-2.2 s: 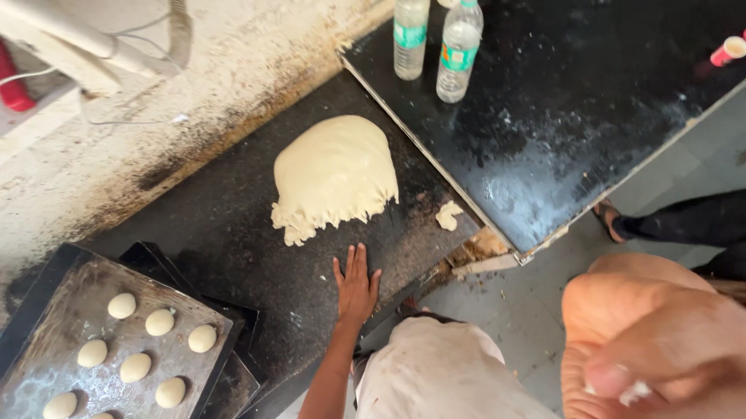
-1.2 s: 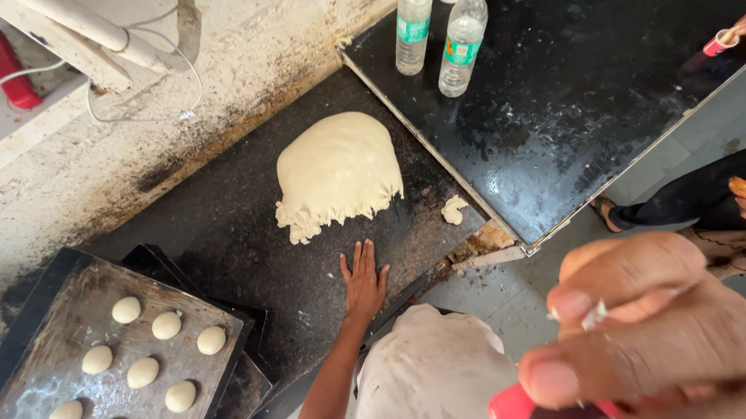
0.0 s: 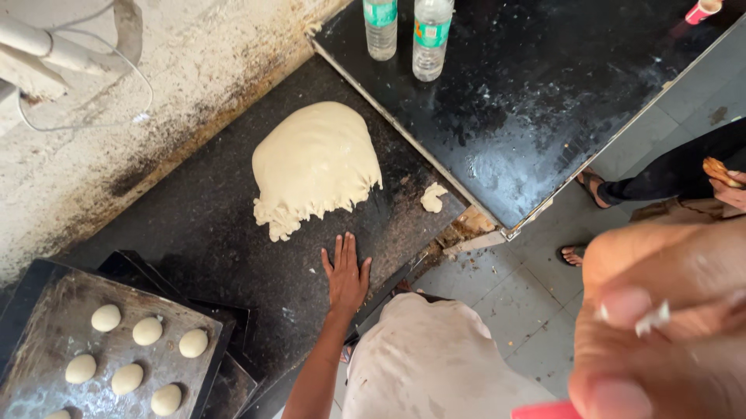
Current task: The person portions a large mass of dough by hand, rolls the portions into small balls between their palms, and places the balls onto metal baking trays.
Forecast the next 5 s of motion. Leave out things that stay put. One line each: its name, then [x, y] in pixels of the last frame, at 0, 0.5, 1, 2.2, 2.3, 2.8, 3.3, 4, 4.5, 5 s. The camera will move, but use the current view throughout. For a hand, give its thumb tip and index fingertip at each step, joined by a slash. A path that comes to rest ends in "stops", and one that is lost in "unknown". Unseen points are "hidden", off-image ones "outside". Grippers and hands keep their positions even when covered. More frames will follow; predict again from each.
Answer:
red paper cup: [545, 412] hidden hidden [470, 145] stops
small dough ball: [432, 198] [432, 198] [432, 198] [293, 286] [306, 293] [304, 274] [305, 278] [306, 283] [302, 286] [251, 289]
left hand: [368, 259]/[350, 236] [365, 253]/[348, 229] [326, 225]/[302, 205] [261, 316]/[272, 295] [255, 324]/[265, 301] [216, 382]/[222, 352] [232, 373]/[236, 344] [251, 356]/[258, 328] [255, 340]/[273, 310] [203, 319]/[210, 264]
right hand: [482, 356]/[508, 338] [504, 290]/[558, 263] [483, 133]/[495, 119] [320, 298]/[326, 289] [331, 296]/[324, 290] [269, 246]/[257, 236] [302, 293]/[299, 282] [301, 281]/[291, 273] [300, 286]/[294, 277] [270, 338]/[261, 328]

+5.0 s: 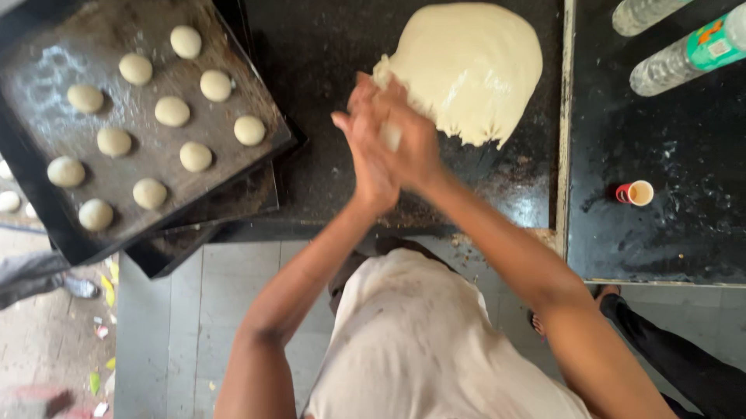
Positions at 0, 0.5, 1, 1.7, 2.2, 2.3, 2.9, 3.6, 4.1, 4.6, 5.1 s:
small dough ball: [390, 135] [405, 151] [413, 160] [423, 169] [231, 231] [132, 163] outside outside [23, 151] [62, 145] [62, 145]
small dough ball: hidden hidden hidden hidden hidden hidden hidden hidden hidden [390, 155] [415, 179]
left hand: [326, 118]/[360, 70] [385, 162]/[380, 143] [404, 151]/[431, 119] [372, 144]/[376, 131] [145, 185]/[184, 119] [87, 214]/[118, 146] outside [39, 167]/[12, 132] [107, 118]/[82, 74] [383, 129]/[416, 99] [374, 158]/[368, 128]
right hand: [369, 193]/[371, 178] [398, 179]/[394, 167] [415, 175]/[421, 177] [427, 154]/[425, 141] [237, 238]/[234, 237] [173, 241]/[176, 238] outside [45, 72]/[42, 66] [399, 140]/[410, 123] [401, 164]/[398, 155] [407, 192]/[403, 172]

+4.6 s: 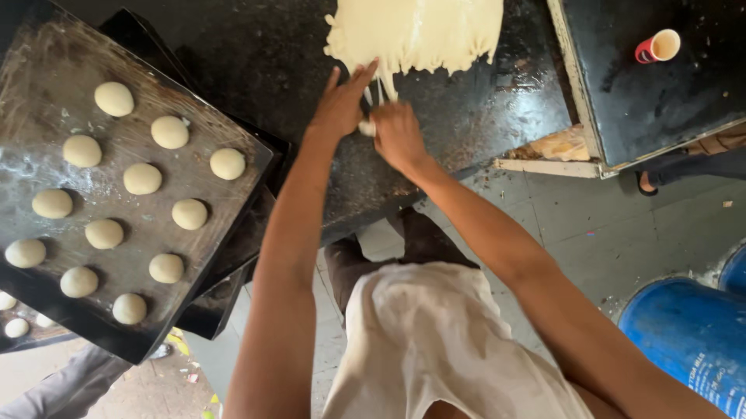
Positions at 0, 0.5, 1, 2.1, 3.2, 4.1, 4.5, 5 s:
small dough ball: [368, 127] [403, 143] hidden [401, 136] [415, 130] [401, 127] [422, 178] hidden
left hand: [351, 103]/[373, 58] [352, 139]/[334, 111] [348, 152]/[333, 123] [392, 142]/[402, 142] [357, 185]/[351, 169] [396, 129]/[401, 95] [393, 130]/[421, 92] [367, 95]/[364, 73]
right hand: [384, 132]/[377, 124] [399, 159]/[388, 140] [378, 161]/[387, 156] [406, 112]/[398, 124] [405, 138]/[407, 130] [404, 137]/[401, 129] [408, 179]/[422, 174] [394, 123]/[392, 101]

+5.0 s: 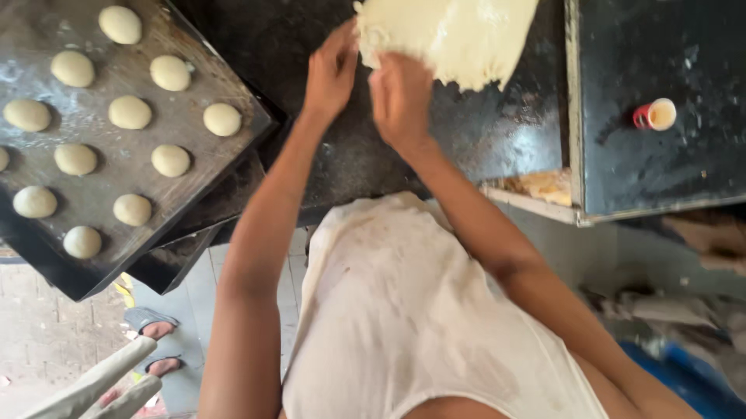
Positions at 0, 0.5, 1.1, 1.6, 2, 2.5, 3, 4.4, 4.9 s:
small dough ball: hidden hidden hidden [256, 153] [271, 131] [322, 138] [359, 144] outside outside
left hand: [357, 56]/[359, 31] [331, 149]/[336, 134] [341, 117]/[345, 106] [158, 119]/[212, 40] [130, 130]/[166, 44] [309, 93]/[324, 81] [323, 105]/[319, 71] outside outside
right hand: [378, 88]/[380, 63] [356, 106]/[367, 105] [359, 129]/[358, 115] [213, 154]/[205, 143] [232, 139]/[237, 128] [359, 134]/[357, 115] [340, 127]/[347, 126] outside [431, 136]/[439, 128]

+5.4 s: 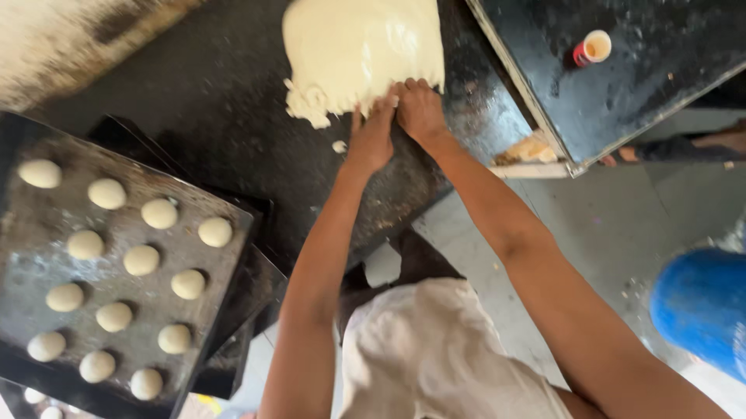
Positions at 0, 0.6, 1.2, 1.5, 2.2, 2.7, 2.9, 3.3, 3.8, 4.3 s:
small dough ball: hidden [365, 238] [308, 183] [319, 204] [302, 185] [316, 173] [321, 169] [327, 176] [391, 200] [361, 158]
left hand: [377, 128]/[389, 84] [289, 176]/[329, 120] [228, 245]/[206, 205] [271, 261]/[262, 216] [258, 262]/[246, 220] [290, 255]/[274, 222] [295, 242]/[284, 212] [334, 175]/[308, 149] [339, 141]/[351, 114] [304, 152]/[295, 134]
right hand: [405, 105]/[399, 96] [322, 190]/[314, 152] [335, 159]/[325, 144] [342, 186]/[348, 176] [319, 105]/[313, 80] [306, 184]/[308, 175] [332, 160]/[333, 156] [347, 176]/[340, 169] [389, 185]/[393, 184] [332, 106]/[332, 77]

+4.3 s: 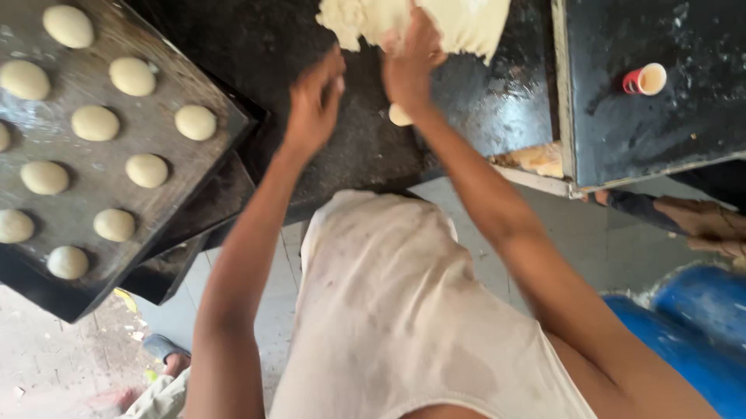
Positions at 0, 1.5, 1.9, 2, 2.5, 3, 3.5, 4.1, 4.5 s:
small dough ball: [400, 114] [159, 136] [93, 223] [60, 183] outside [36, 29] [53, 68] [53, 68] hidden
small dough piece: hidden hidden hidden hidden hidden hidden hidden [453, 188] [309, 155]
left hand: [344, 86]/[344, 63] [44, 210]/[43, 125] [1, 261]/outside outside outside [68, 41]/[7, 6] [489, 116]/[516, 82] [345, 125]/[404, 60] [290, 149]/[264, 88]
right hand: [389, 50]/[399, 19] [116, 174]/[79, 142] [47, 236]/outside outside outside [508, 116]/[512, 115] [508, 102]/[512, 89] [394, 155]/[386, 142] [284, 123]/[284, 107]

